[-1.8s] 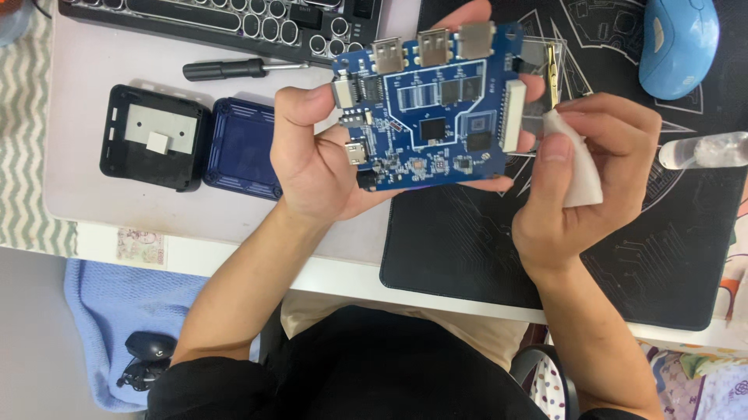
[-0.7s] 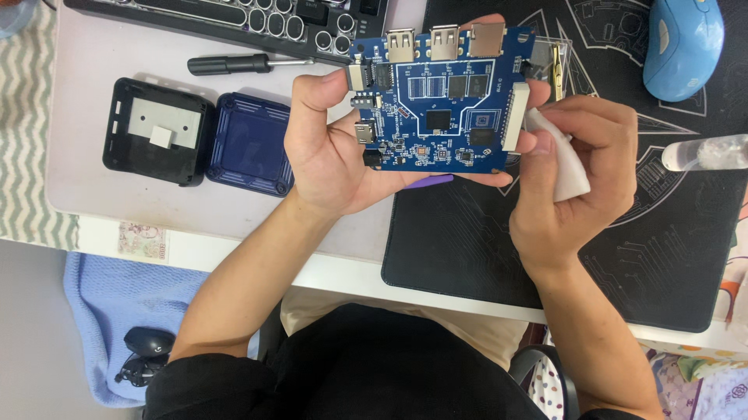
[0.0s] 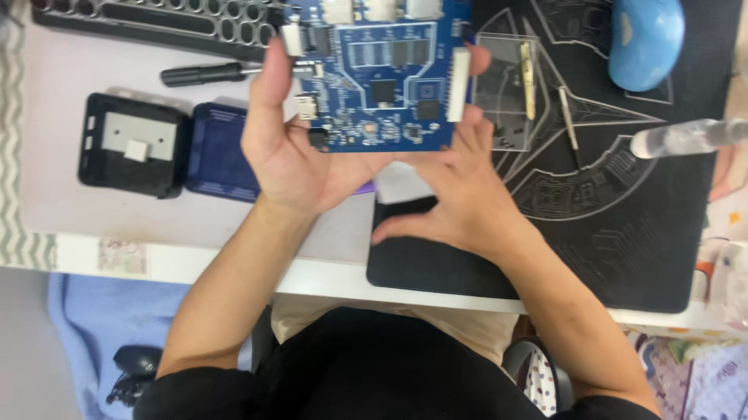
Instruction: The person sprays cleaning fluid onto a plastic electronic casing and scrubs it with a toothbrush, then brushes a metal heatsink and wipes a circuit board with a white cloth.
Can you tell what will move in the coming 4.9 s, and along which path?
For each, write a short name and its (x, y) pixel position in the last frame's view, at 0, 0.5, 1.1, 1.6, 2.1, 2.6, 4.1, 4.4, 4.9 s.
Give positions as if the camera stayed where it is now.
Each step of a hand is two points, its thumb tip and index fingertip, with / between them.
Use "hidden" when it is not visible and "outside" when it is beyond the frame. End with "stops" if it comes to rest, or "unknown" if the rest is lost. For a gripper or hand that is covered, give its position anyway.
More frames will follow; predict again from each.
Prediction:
blue circuit board: (380, 70) (384, 74) (399, 97) (327, 51) (330, 47) (335, 45) (387, 77) (390, 95) (403, 108)
silver precision screwdriver: (569, 124) (562, 107) (603, 150) (515, 120) (434, 69) hidden hidden hidden hidden
left hand: (277, 45)/(418, 13) (275, 49)/(438, 21) (295, 70)/(448, 43) (215, 27)/outside (219, 36)/outside (222, 30)/outside (281, 48)/(417, 24) (292, 76)/(380, 44) (302, 91)/(385, 65)
right hand: (375, 235)/(385, 141) (564, 124)/(572, 125) (558, 142)/(588, 141) (483, 102)/(490, 94) (427, 75)/(428, 69) (446, 71)/(437, 82) (541, 80)/(541, 57) (579, 160)/(586, 143) (560, 110)/(582, 58)

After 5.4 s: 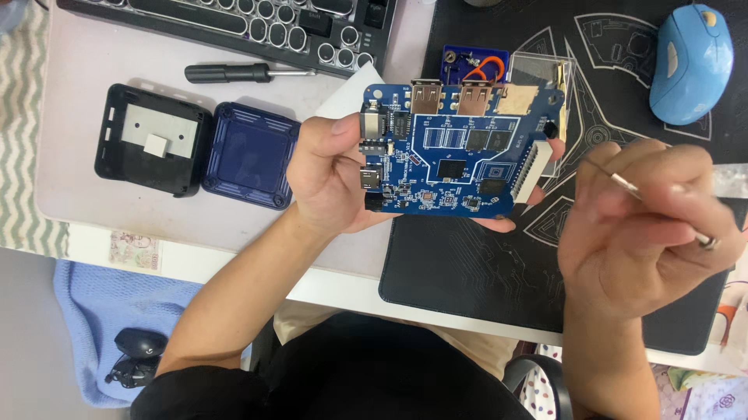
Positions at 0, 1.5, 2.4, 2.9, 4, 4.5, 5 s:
blue circuit board: (456, 149) (421, 124) stops
silver precision screwdriver: (649, 201) (510, 245) (503, 243) (508, 249) (489, 259) (483, 260) (482, 260)
left hand: (354, 123)/(425, 108) (313, 85)/(417, 70) (320, 82)/(415, 68) (315, 86)/(415, 71) (305, 90)/(406, 67) (306, 88)/(400, 67) (308, 87)/(398, 69)
right hand: (672, 228)/(654, 190) (498, 238)/(503, 243) (474, 218)/(490, 242) (493, 238)/(503, 250) (479, 257)/(484, 257) (475, 259)/(478, 260) (474, 261)/(476, 260)

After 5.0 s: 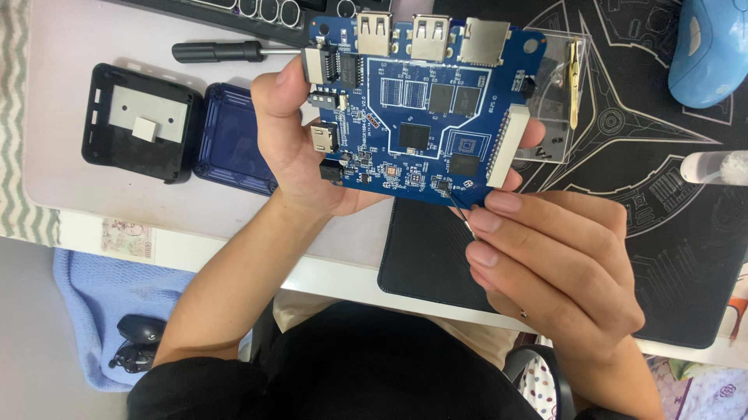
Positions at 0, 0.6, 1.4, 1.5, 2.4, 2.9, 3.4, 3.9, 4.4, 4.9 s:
blue circuit board: (422, 110) (425, 110) (455, 121) (455, 119) (464, 126) (465, 126) (461, 129) (445, 122) (438, 115) (438, 116)
silver precision screwdriver: (485, 252) (486, 248) (554, 234) (519, 250) (472, 243) (541, 245) (581, 242) (553, 247) (541, 250) (544, 256)
left hand: (297, 63)/(395, 41) (299, 67)/(406, 45) (344, 84)/(446, 68) (344, 83)/(436, 68) (358, 89)/(450, 84) (359, 91)/(451, 82) (353, 89)/(452, 79) (336, 76)/(451, 62) (327, 69)/(486, 63) (328, 69)/(449, 64)
right hand: (477, 253)/(479, 252) (479, 247)/(479, 248) (541, 255)/(545, 219) (510, 268)/(511, 232) (456, 235)/(463, 233) (528, 253)/(535, 231) (579, 245)/(581, 248) (550, 262)/(551, 241) (532, 268)/(534, 238) (535, 273)/(538, 246)

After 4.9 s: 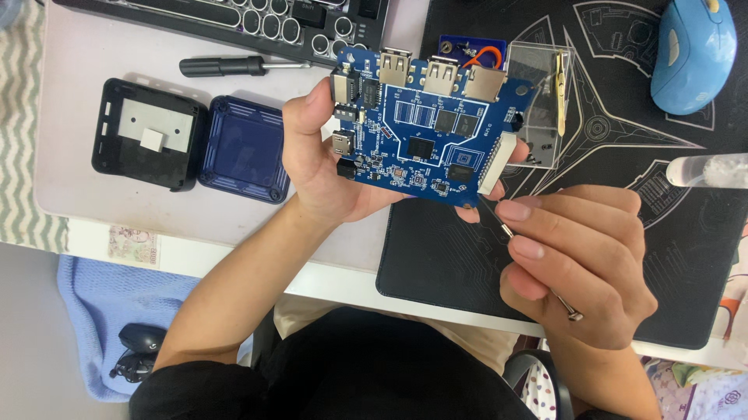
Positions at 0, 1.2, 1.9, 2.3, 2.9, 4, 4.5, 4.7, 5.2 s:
blue circuit board: (428, 126) (451, 153) (448, 154) (449, 144) (447, 147) (409, 125) (479, 90) (476, 98) (473, 111)
silver precision screwdriver: (527, 254) (577, 213) (576, 210) (623, 255) (568, 244) (576, 250) (579, 222) (578, 224) (586, 239)
left hand: (325, 84)/(437, 78) (383, 100)/(482, 120) (383, 101)/(481, 122) (377, 95)/(480, 113) (371, 105)/(470, 111) (378, 146)/(485, 55) (382, 63)/(449, 47) (377, 76)/(439, 65) (374, 85)/(439, 85)
right hand: (519, 271)/(522, 245) (573, 215)/(564, 191) (575, 214)/(562, 194) (641, 273)/(606, 231) (572, 260)/(557, 226) (580, 259)/(562, 228) (585, 221)/(564, 205) (577, 222)/(557, 207) (575, 235)/(552, 214)

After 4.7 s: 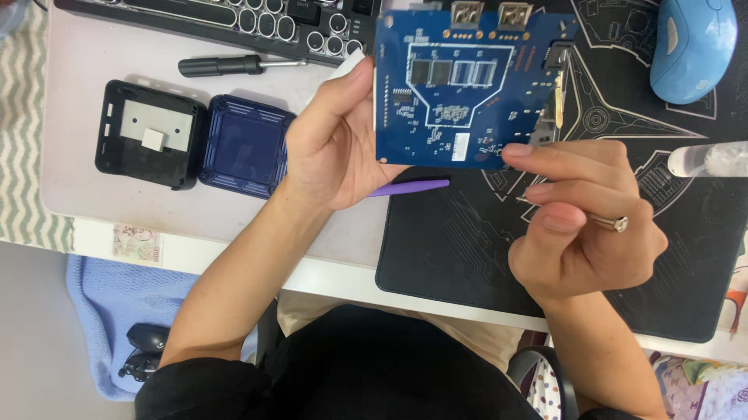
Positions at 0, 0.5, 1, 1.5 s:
blue circuit board: (467, 89) (465, 102) (480, 139) (481, 136)
silver precision screwdriver: (568, 211) (576, 226) (586, 235) (592, 228)
left hand: (369, 70)/(430, 57) (366, 79)/(430, 76) (381, 113)/(423, 144) (385, 111)/(425, 138)
right hand: (566, 208)/(548, 195) (563, 221)/(543, 202) (596, 238)/(565, 210) (598, 231)/(569, 201)

